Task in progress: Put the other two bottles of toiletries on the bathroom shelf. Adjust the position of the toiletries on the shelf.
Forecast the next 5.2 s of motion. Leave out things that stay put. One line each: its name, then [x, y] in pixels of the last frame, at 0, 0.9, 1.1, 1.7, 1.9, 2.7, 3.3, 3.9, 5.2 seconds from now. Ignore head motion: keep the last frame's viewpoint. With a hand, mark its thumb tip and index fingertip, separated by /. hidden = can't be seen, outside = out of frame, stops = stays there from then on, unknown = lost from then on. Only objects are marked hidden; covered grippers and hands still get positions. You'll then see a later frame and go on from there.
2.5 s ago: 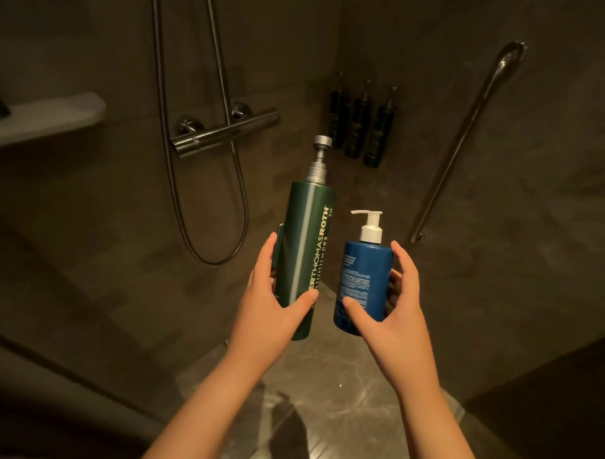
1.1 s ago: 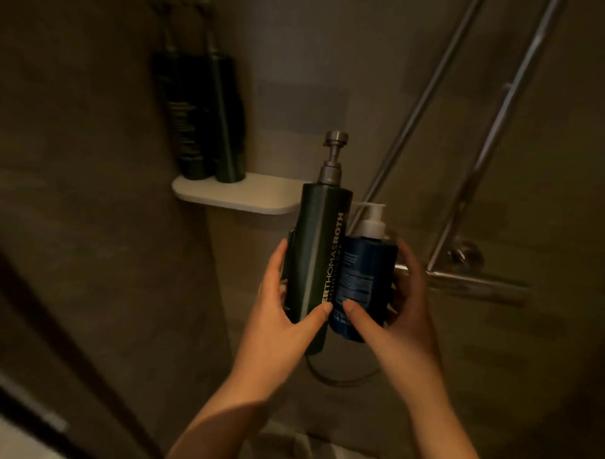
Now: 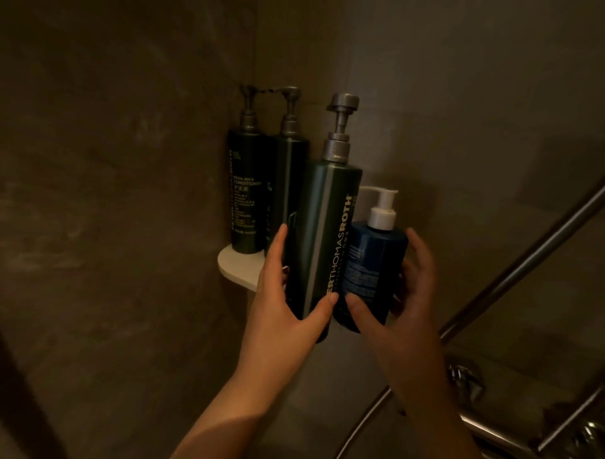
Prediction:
dark green body cleanser pump bottle: [323, 235] [304, 207] [303, 205] [306, 208] [308, 207] [312, 195] stops
blue bottle with white pump: [371, 271] [344, 256] [346, 257] [347, 258] [345, 254] [347, 244] stops
dark green conditioner pump bottle: [248, 184] [248, 184] [248, 184] [248, 184] [248, 184] [248, 184] [248, 184] [248, 184] [235, 180]
left hand: [336, 297]/[287, 225] [323, 273]/[275, 205] [324, 271]/[275, 205] [302, 292]/[298, 245] [302, 289]/[301, 245] [310, 281]/[314, 246] [310, 277]/[311, 240] [256, 228]/[235, 185] [258, 235]/[219, 187]
right hand: [345, 301]/[405, 234] [323, 283]/[372, 229] [323, 283]/[374, 230] [334, 301]/[359, 265] [335, 295]/[358, 260] [339, 275]/[362, 249] [342, 262]/[369, 238] [295, 132]/[298, 96] [232, 85]/[227, 80]

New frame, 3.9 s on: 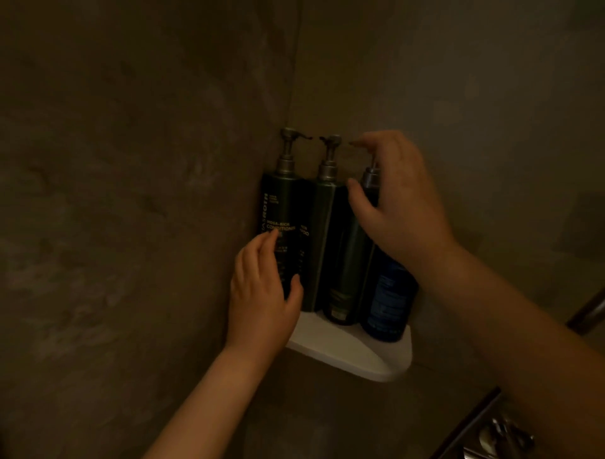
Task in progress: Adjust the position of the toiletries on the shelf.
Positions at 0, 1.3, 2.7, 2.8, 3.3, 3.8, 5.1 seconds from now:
left hand: [293, 276]/[273, 230] [295, 284]/[258, 233] [302, 283]/[258, 235] [303, 283]/[260, 234] [300, 288]/[261, 233] [299, 288]/[261, 235] [289, 292]/[284, 236]
right hand: [353, 180]/[356, 146] [285, 131]/[276, 125] [295, 119]/[273, 113] [301, 131]/[278, 123] [288, 136]/[274, 126] [290, 136]/[275, 125] [295, 135]/[282, 131]

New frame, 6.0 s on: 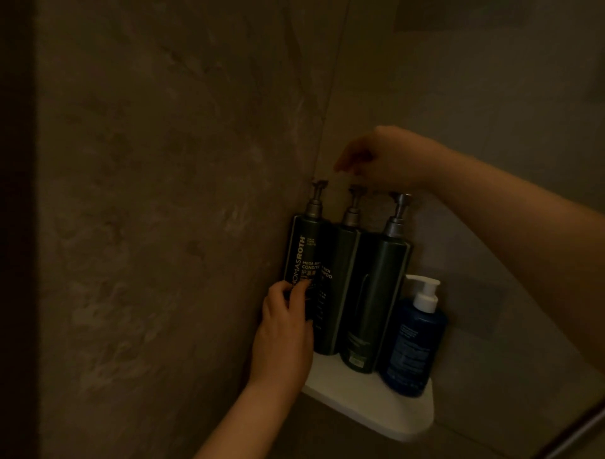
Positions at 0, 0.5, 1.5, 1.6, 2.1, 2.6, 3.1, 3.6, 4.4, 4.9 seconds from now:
dark green shampoo pump bottle: [338, 278] [339, 282] [343, 302] [344, 304] [348, 302] [345, 301] [344, 300] [342, 298] [340, 289] [344, 282]
left hand: [313, 318]/[307, 274] [335, 325]/[316, 284] [346, 332]/[332, 287] [347, 342]/[334, 292] [365, 353]/[332, 291] [367, 350]/[318, 287] [354, 346]/[318, 288] [355, 345]/[316, 286] [342, 340]/[323, 284] [344, 328]/[330, 280]
right hand: [356, 168]/[334, 170] [364, 193]/[343, 189] [384, 195]/[362, 189] [382, 196]/[361, 190] [380, 198]/[356, 190] [374, 197]/[346, 190] [373, 196]/[351, 182] [368, 197]/[347, 181] [371, 189]/[354, 184] [371, 179]/[360, 186]

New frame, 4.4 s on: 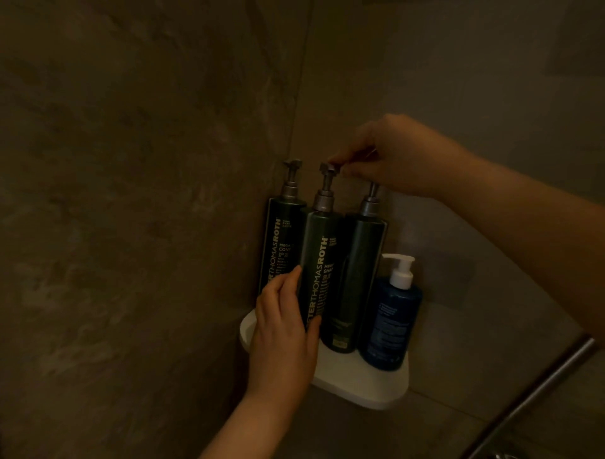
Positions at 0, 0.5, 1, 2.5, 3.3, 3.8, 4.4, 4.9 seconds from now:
dark green body cleanser pump bottle: [354, 273] [354, 273] [354, 273] [361, 286] [345, 286] [339, 285] stops
left hand: [320, 317]/[298, 264] [322, 306]/[307, 260] [315, 305]/[302, 261] [375, 345]/[335, 275] [362, 339]/[329, 280] [356, 337]/[317, 281] [365, 338]/[313, 283] [352, 334]/[318, 278]
right hand: [343, 167]/[326, 163] [343, 157]/[334, 165] [340, 161]/[328, 162] [386, 186]/[366, 172] [372, 160]/[357, 158] [368, 170]/[346, 161] [353, 160]/[340, 164] [371, 176]/[346, 167]

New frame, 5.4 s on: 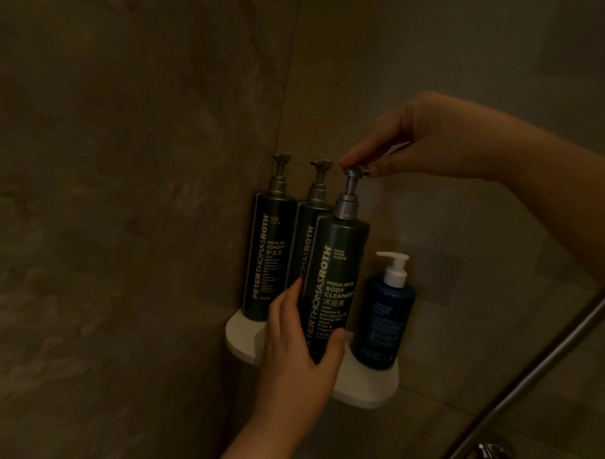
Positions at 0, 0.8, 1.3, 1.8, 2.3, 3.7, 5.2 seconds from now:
dark green body cleanser pump bottle: [332, 284] [336, 285] [341, 285] [343, 278] [347, 272] [352, 268] [352, 268]
blue bottle with white pump: [385, 319] [385, 319] [385, 319] [385, 319] [385, 319] [385, 319] [369, 333]
left hand: [347, 332]/[311, 278] [353, 347]/[313, 289] [346, 351]/[314, 297] [348, 338]/[316, 288] [350, 326]/[319, 277] [361, 336]/[341, 300] [382, 366]/[345, 308]
right hand: [363, 172]/[338, 164] [365, 174]/[338, 162] [368, 172]/[349, 154] [367, 176]/[362, 163] [370, 175]/[362, 162] [392, 245]/[390, 242] [388, 274]/[374, 254]

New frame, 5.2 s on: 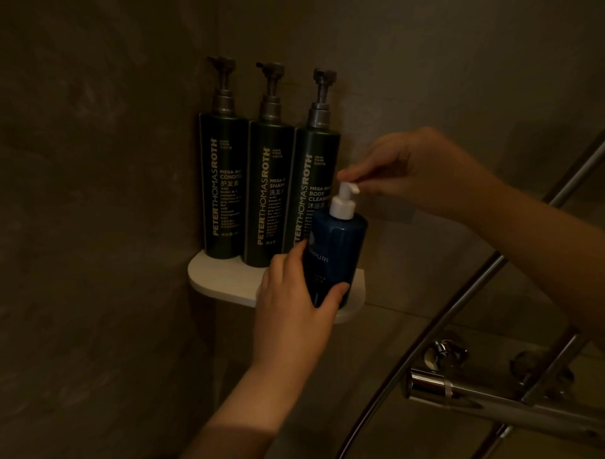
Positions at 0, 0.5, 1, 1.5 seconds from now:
left hand: [348, 283]/[310, 234] [351, 282]/[310, 251] [333, 292]/[312, 241] [338, 291]/[322, 243]
right hand: [352, 191]/[336, 171] [348, 190]/[338, 172] [350, 244]/[352, 205] [341, 263]/[367, 211]

